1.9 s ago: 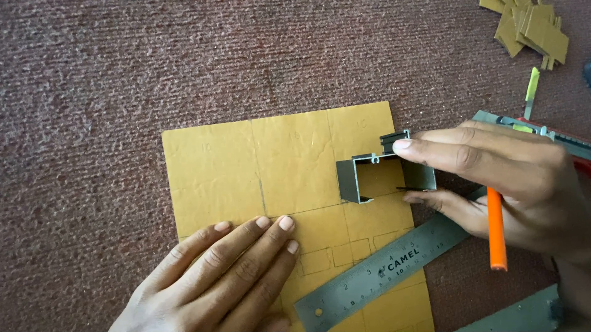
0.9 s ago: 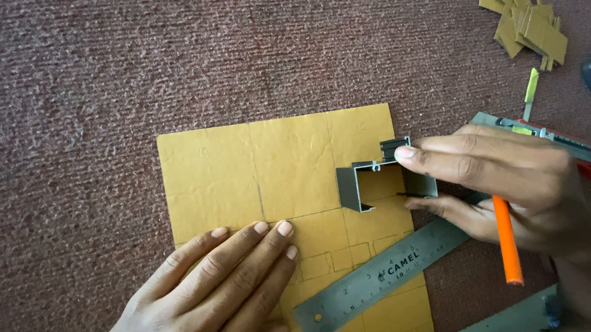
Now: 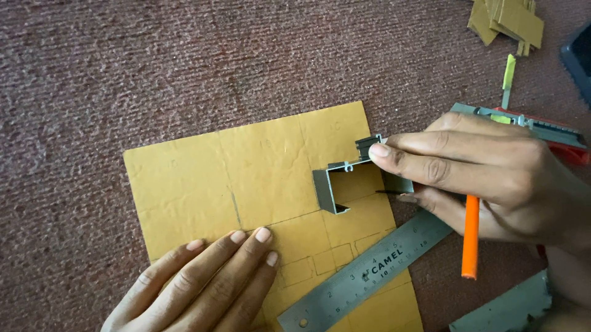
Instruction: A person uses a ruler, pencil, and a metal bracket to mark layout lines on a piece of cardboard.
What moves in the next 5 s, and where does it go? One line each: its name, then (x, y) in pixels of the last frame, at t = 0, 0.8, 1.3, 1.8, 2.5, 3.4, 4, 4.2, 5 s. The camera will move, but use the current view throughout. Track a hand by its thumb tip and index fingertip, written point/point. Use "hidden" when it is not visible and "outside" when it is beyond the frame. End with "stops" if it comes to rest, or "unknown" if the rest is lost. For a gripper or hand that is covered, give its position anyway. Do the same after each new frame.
orange pencil: (472, 207) (473, 206) (468, 204) (481, 197) (480, 199) (476, 202) stops
left hand: (255, 298)/(274, 248) (254, 296)/(273, 252) (275, 328)/(270, 254) (270, 328)/(270, 256) (269, 323)/(272, 254) (279, 327)/(274, 252) (279, 322)/(275, 254) (279, 328)/(274, 254) (296, 308)/(300, 229)
right hand: (406, 178)/(380, 156) (410, 172)/(379, 153) (398, 185)/(374, 156) (406, 179)/(385, 152) (402, 179)/(384, 149) (398, 182)/(379, 153) (401, 184)/(380, 156) (401, 186)/(380, 155) (398, 193)/(378, 154)

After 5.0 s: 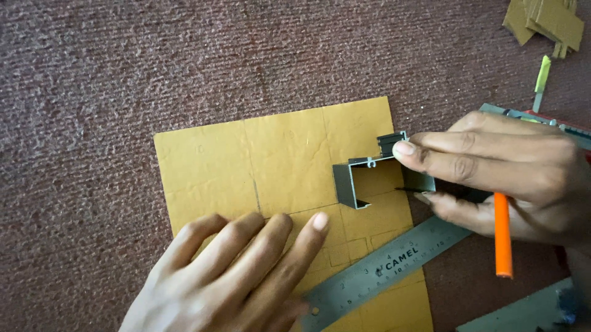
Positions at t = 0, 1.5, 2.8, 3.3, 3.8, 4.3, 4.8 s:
black metal bracket: (383, 172) (394, 166) (383, 163) (381, 162) (387, 165) stops
orange pencil: (501, 203) (393, 66) (363, 59) (372, 57) (357, 89) (365, 70) (372, 51)
left hand: (311, 294)/(319, 218) (359, 225)/(375, 162) (341, 211)/(370, 157) (313, 200)/(372, 158) (347, 207)/(369, 164) (336, 206)/(371, 164) (349, 208)/(372, 165)
right hand: (419, 190)/(403, 148) (347, 107)/(411, 109) (313, 96)/(360, 115) (317, 95)/(354, 124) (333, 131)/(372, 129) (342, 114)/(381, 117) (338, 93)/(388, 98)

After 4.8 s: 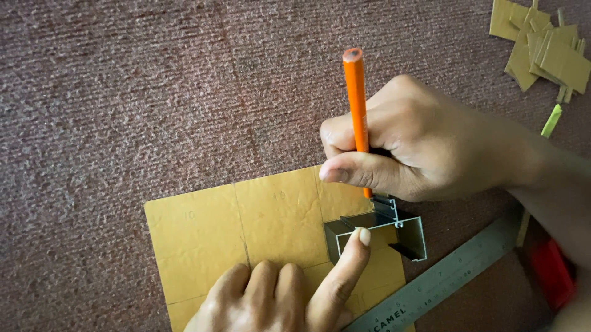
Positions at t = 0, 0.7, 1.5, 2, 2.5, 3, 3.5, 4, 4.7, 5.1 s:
black metal bracket: (379, 234) (378, 233) (378, 232) (380, 232) (380, 232) (380, 232) (381, 234) (398, 212) (433, 169) (438, 154)
orange pencil: (360, 129) (373, 119) (511, 131) (518, 133) (507, 145) (518, 136) (529, 122) (469, 183) (515, 137) (529, 136)
left hand: (337, 279)/(362, 232) (337, 284)/(361, 230) (362, 295)/(355, 231) (352, 284)/(359, 229) (345, 280)/(358, 231) (338, 281)/(360, 231) (332, 282)/(360, 233) (354, 296)/(356, 231) (288, 303)/(295, 261) outside/(193, 290)
right hand: (325, 174)/(377, 173) (328, 160)/(378, 170) (456, 151)/(439, 168) (457, 149)/(466, 171) (432, 169)/(454, 192) (451, 160)/(454, 184) (564, 139)/(459, 117) (412, 225)/(407, 198) (457, 222)/(439, 148) (462, 195)/(454, 129)

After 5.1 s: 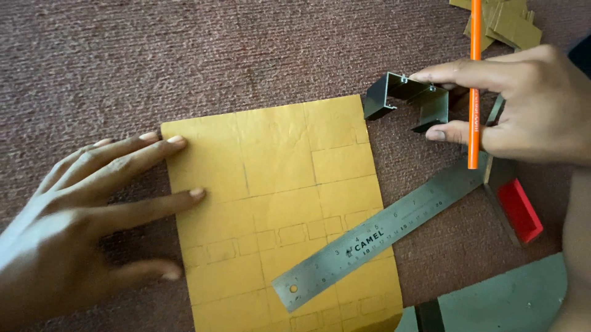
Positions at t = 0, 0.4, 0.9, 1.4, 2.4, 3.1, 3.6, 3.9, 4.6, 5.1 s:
black metal bracket: (407, 100) (402, 99) (298, 157) (289, 165) (290, 160) (291, 158) (291, 157) (290, 158) stops
orange pencil: (476, 74) (468, 69) (373, 124) (356, 144) (359, 142) (366, 141) (366, 140) (366, 141) (424, 97) (288, 50)
left hand: (179, 277)/(199, 196) (207, 273)/(209, 193) (199, 213)/(187, 151) (231, 184)/(269, 149) (249, 183)/(281, 144) (245, 176)/(279, 147) (240, 176)/(279, 146) (234, 177)/(273, 150) (230, 192)/(269, 145) (228, 188)/(273, 145)
right hand: (429, 135)/(419, 76) (424, 136)/(409, 77) (327, 188)/(306, 137) (319, 190)/(297, 144) (323, 186)/(301, 143) (330, 177)/(308, 142) (330, 177)/(308, 141) (331, 176)/(309, 142) (392, 119)/(385, 69) (269, 94)/(275, 77)

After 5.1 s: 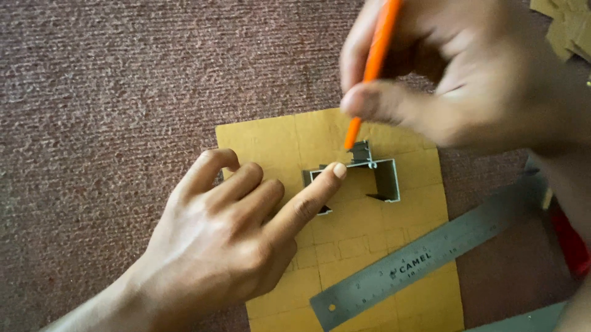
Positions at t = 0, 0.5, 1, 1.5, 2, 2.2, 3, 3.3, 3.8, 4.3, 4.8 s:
orange pencil: (377, 57) (333, 66) (358, 71) (336, 86) (393, 73) (385, 74) (327, 73) (332, 73) (321, 71) (317, 70) (322, 66)
left hand: (282, 204)/(339, 162) (284, 210)/(336, 162) (290, 204)/(337, 163) (285, 207)/(338, 166) (270, 214)/(333, 168) (274, 219)/(332, 166) (272, 220)/(330, 167) (273, 220)/(331, 167) (273, 220)/(331, 168) (270, 225)/(332, 167) (278, 219)/(334, 166)
right hand: (344, 105)/(353, 86) (314, 138)/(337, 134) (313, 147)/(336, 140) (320, 143)/(343, 144) (344, 139)/(344, 122) (339, 132)/(342, 123) (299, 129)/(311, 121) (301, 128)/(310, 118) (296, 123)/(306, 124) (314, 124)/(325, 133) (314, 105)/(327, 121)

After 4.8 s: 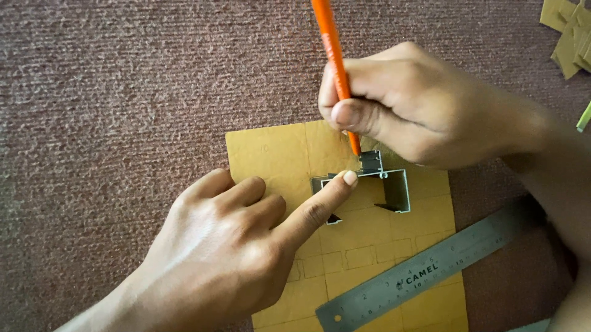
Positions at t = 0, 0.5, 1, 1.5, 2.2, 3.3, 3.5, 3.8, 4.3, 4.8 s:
orange pencil: (339, 74) (340, 71) (348, 70) (468, 82) (482, 86) (483, 87) (489, 75) (457, 81) (488, 93) (536, 77)
left hand: (287, 225)/(347, 174) (277, 227)/(346, 174) (280, 225)/(347, 174) (286, 217)/(350, 174) (338, 241)/(347, 171) (318, 211)/(349, 171) (325, 222)/(349, 170) (318, 209)/(349, 173) (335, 229)/(348, 171) (327, 220)/(344, 171)
right hand: (330, 113)/(340, 129) (330, 114)/(342, 127) (337, 110)/(351, 125) (398, 130)/(405, 130) (412, 127)/(414, 123) (412, 123)/(417, 120) (427, 118)/(422, 119) (407, 125)/(396, 137) (427, 134)/(417, 143) (506, 103)/(477, 125)

